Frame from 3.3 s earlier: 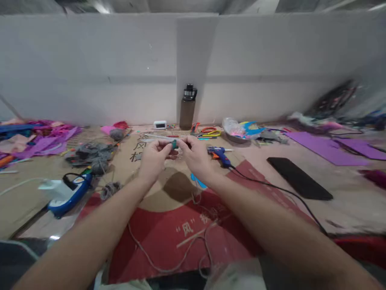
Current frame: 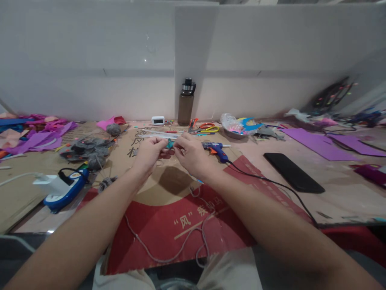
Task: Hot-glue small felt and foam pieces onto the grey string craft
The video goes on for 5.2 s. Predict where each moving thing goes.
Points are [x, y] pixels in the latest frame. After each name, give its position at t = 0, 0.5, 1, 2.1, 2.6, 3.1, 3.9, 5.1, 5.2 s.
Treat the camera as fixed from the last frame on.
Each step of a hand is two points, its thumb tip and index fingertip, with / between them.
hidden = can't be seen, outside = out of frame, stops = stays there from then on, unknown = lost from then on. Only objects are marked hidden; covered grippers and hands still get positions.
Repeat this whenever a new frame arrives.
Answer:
small teal craft piece: [170, 144] [173, 144] [176, 145] [154, 137] [166, 138] [160, 137] [164, 138] stops
blue hot glue gun: [218, 150] [218, 150] [218, 150] [218, 150] [212, 148] [191, 127] [190, 138] stops
left hand: [172, 140]/[169, 144] [174, 140]/[173, 143] [177, 143]/[177, 144] [154, 135]/[153, 137] [165, 135]/[165, 137] [159, 134]/[158, 136] [164, 136]/[162, 138] [166, 136]/[165, 138] [166, 136]/[165, 138]
right hand: [177, 147]/[175, 151] [178, 142]/[181, 145] [179, 143]/[181, 145] [196, 152]/[194, 157] [214, 156]/[217, 157] [189, 140]/[192, 138] [189, 150]/[187, 142] stops

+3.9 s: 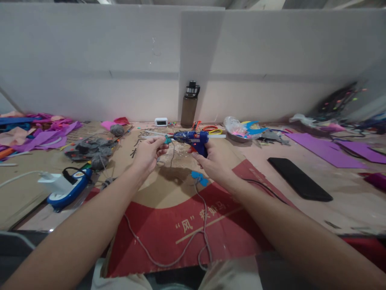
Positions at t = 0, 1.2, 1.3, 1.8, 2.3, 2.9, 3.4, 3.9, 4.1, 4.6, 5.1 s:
small teal craft piece: [168, 140] [169, 140] [169, 140] [170, 140] [164, 138] [171, 138] [169, 139] [174, 142] [173, 141] [174, 143] [175, 144]
blue hot glue gun: [194, 140] [194, 141] [194, 141] [194, 142] [206, 140] [217, 152] stops
left hand: [167, 138]/[165, 140] [169, 138]/[168, 140] [169, 138]/[168, 139] [170, 138]/[168, 139] [162, 137]/[162, 136] [167, 140]/[168, 139] [167, 138]/[169, 138] [171, 141]/[172, 139] [171, 140]/[171, 139] [175, 141]/[174, 141] [176, 143]/[176, 144]
right hand: [192, 152]/[190, 144] [192, 153]/[190, 143] [192, 152]/[190, 143] [193, 153]/[192, 143] [203, 150]/[204, 148] [174, 146]/[183, 136] [173, 147]/[177, 142] [174, 144]/[178, 135] [176, 144]/[179, 137] [178, 141]/[179, 144] [179, 141]/[181, 143]

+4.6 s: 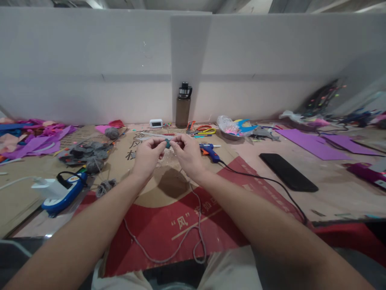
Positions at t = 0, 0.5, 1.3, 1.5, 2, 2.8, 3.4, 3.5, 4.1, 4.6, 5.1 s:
small teal craft piece: [168, 143] [169, 145] [172, 146] [171, 147] [169, 150] [171, 148] [171, 149] [171, 147] [169, 140] [173, 150] [167, 142]
left hand: [168, 142]/[168, 142] [170, 144]/[170, 145] [169, 143]/[170, 146] [170, 144]/[170, 147] [170, 146]/[169, 149] [171, 147]/[171, 149] [172, 149]/[168, 150] [172, 148]/[168, 148] [171, 145]/[167, 144] [173, 145]/[171, 152] [169, 144]/[166, 146]
right hand: [172, 142]/[173, 144] [173, 142]/[175, 144] [175, 143]/[177, 145] [174, 144]/[176, 147] [172, 148]/[173, 150] [174, 148]/[175, 149] [174, 146]/[174, 142] [175, 145]/[175, 145] [173, 141]/[175, 137] [173, 147]/[174, 148] [174, 147]/[174, 148]

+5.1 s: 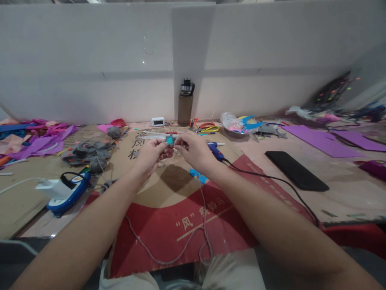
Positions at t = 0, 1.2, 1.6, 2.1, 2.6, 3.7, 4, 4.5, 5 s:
small teal craft piece: [170, 141] [172, 142] [167, 139] [161, 139] [158, 139] [155, 138] stops
blue hot glue gun: [215, 150] [215, 150] [215, 150] [215, 150] hidden [183, 134] [183, 134] [181, 138] [200, 131]
left hand: [172, 142]/[169, 145] [176, 144]/[174, 144] [172, 141]/[167, 140] [164, 139]/[160, 139] [161, 139]/[157, 140] [159, 136]/[154, 138] [159, 137]/[154, 139] [160, 137]/[155, 138] [159, 137]/[152, 137]
right hand: [177, 146]/[177, 147] [177, 139]/[183, 148] [174, 145]/[175, 140] [206, 135]/[210, 142] unknown

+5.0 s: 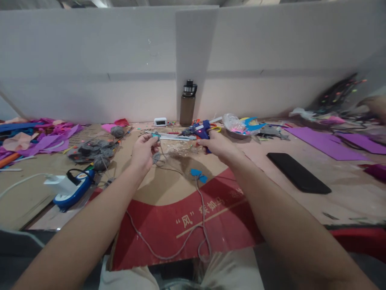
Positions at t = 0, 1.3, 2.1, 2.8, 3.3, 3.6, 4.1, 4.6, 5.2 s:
small teal craft piece: [156, 138] [168, 141] [175, 145] [177, 146] [178, 147] [175, 146] [175, 145] [179, 148] [178, 148]
blue hot glue gun: [200, 131] [216, 148] stops
left hand: [160, 137]/[153, 137] [173, 144]/[168, 139] [180, 148]/[179, 145] [182, 149]/[182, 149] [184, 150]/[182, 150] [181, 149]/[180, 150] [181, 146]/[178, 148] stops
right hand: [197, 142]/[197, 136] [182, 140]/[182, 145] [181, 140]/[183, 151] [181, 140]/[185, 154] [180, 140]/[183, 154] [181, 138]/[183, 154] [181, 144]/[181, 145] [182, 143]/[181, 144] [180, 144]/[178, 143]

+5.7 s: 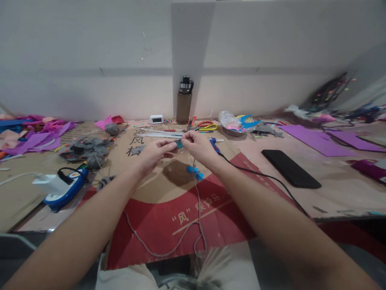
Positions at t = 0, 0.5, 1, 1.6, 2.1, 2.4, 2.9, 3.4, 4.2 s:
small teal craft piece: [179, 144] [176, 151] [172, 147] [177, 147] [174, 146] [174, 147] [175, 146] [173, 145] [171, 142]
left hand: [177, 144]/[180, 144] [178, 148]/[177, 148] [174, 144]/[172, 146] [177, 147]/[177, 145] [174, 144]/[173, 145] [175, 145]/[173, 145] [176, 147]/[173, 146] [178, 146]/[177, 145] [170, 141]/[170, 141]
right hand: [182, 141]/[182, 143] [178, 146]/[177, 145] [176, 144]/[178, 145] [177, 143]/[180, 144] [179, 143]/[180, 141] [179, 143]/[179, 142] [180, 142]/[180, 142] [174, 145]/[172, 146] [176, 145]/[172, 143]

